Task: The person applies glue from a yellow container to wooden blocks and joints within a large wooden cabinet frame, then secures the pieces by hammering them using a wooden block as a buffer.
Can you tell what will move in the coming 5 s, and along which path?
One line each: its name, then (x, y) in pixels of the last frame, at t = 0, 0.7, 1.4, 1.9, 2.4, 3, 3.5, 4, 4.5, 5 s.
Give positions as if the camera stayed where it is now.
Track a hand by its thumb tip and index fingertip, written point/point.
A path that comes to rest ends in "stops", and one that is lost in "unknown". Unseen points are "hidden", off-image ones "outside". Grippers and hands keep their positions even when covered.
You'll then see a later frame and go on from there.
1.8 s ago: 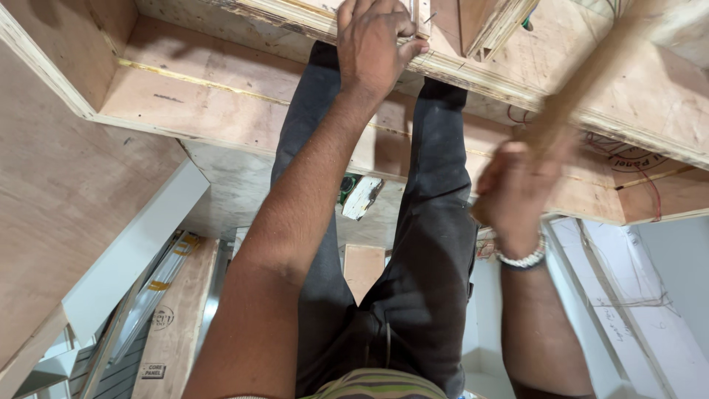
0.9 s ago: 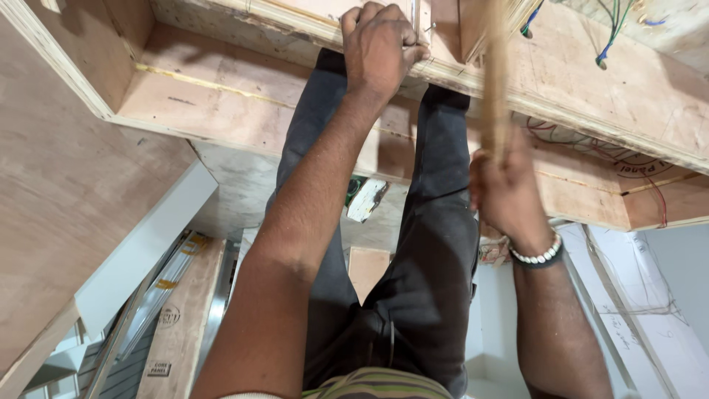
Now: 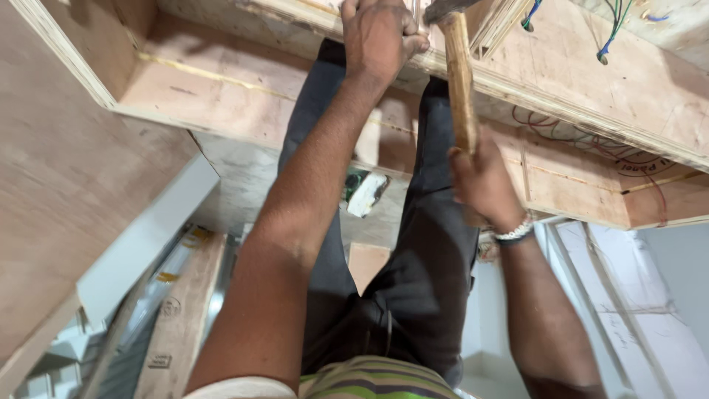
wooden-handled hammer: (461, 83) (488, 99) (536, 93) (652, 73) (512, 80) (513, 69) (507, 36) (473, 53) (451, 58) (508, 56)
left hand: (428, 45)/(408, 43) (423, 53)/(405, 42) (426, 57)/(400, 14) (424, 52)/outside (424, 48)/outside (429, 48)/outside (423, 50)/outside (416, 42)/outside (413, 44)/outside (411, 50)/outside
right hand: (458, 150)/(458, 144) (496, 145)/(492, 128) (533, 139)/(530, 125) (588, 115)/(576, 97) (551, 101)/(539, 97) (556, 94)/(546, 96) (529, 86)/(555, 80) (514, 97)/(539, 71) (502, 109)/(520, 74) (513, 112)/(539, 82)

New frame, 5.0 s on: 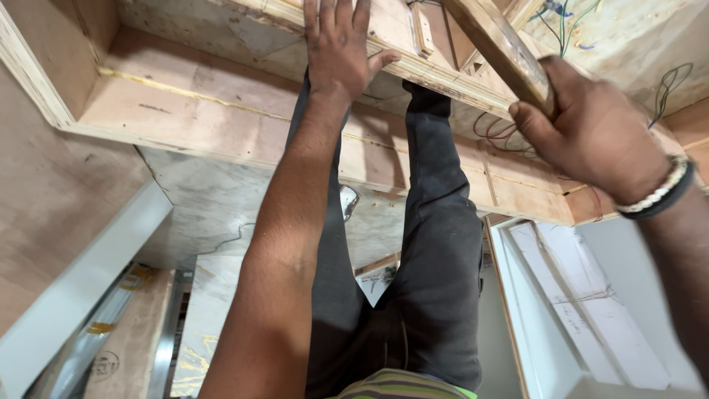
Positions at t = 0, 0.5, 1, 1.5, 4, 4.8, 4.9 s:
wooden-handled hammer: (512, 61) (559, 70) (500, 107) (455, 125) (459, 89) (438, 87) (432, 77)
left hand: (399, 54)/outside (397, 62)/outside (390, 69)/outside (392, 70)/outside unknown
right hand: (518, 114)/(539, 87) (536, 109)/(537, 80) (517, 126)/(520, 127) (454, 163)/(444, 147) (452, 123)/(461, 98) (439, 115)/(446, 89) (434, 113)/(444, 86)

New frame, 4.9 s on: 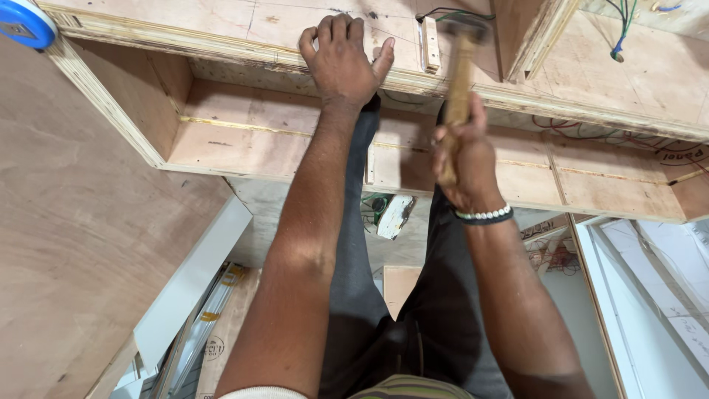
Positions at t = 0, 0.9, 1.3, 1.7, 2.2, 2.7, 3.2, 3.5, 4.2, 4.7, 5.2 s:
wooden-handled hammer: (458, 91) (481, 90) (468, 82) (477, 77) (501, 99) (637, 12) outside outside (561, 6) stops
narrow plywood block: (196, 58) (196, 58) (196, 58) (196, 58) (196, 58) (196, 58) (196, 58) (196, 58) (196, 58) (196, 58) (163, 67)
left hand: (386, 44)/(354, 26) (387, 43)/(358, 27) (387, 46)/(356, 29) (388, 44)/(359, 28) (387, 42)/(357, 29) (383, 44)/(365, 34) (380, 33)/(365, 22) (383, 42)/(366, 27) (404, 40)/(379, 26) (312, 52)/(327, 17) (225, 39)/(188, 33)
right hand: (464, 127)/(474, 95) (479, 136)/(491, 92) (469, 160)/(482, 102) (499, 119)/(504, 63) (515, 177)/(519, 114) (583, 95)/(619, 53) outside outside (425, 61)/(437, 13) (409, 46)/(433, 14) (407, 50)/(424, 21)

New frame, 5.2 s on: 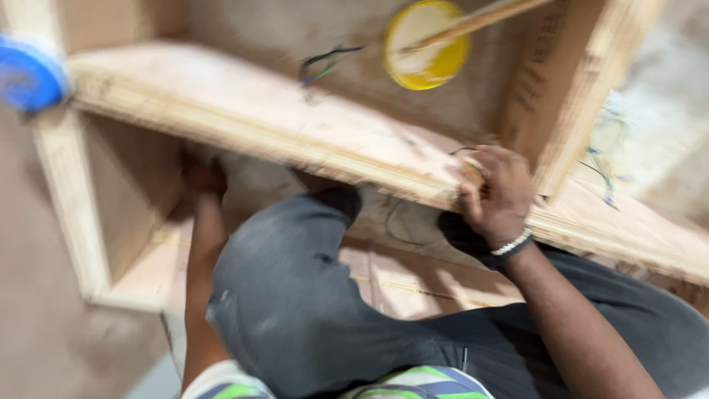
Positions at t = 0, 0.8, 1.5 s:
narrow plywood block: (138, 169) (36, 132) (475, 88)
left hand: (220, 155)/(180, 144) (82, 179)/(60, 161) (496, 105)/(478, 80)
right hand: (461, 179)/(476, 156) (466, 175)/(499, 151) (479, 31)/(480, 22)

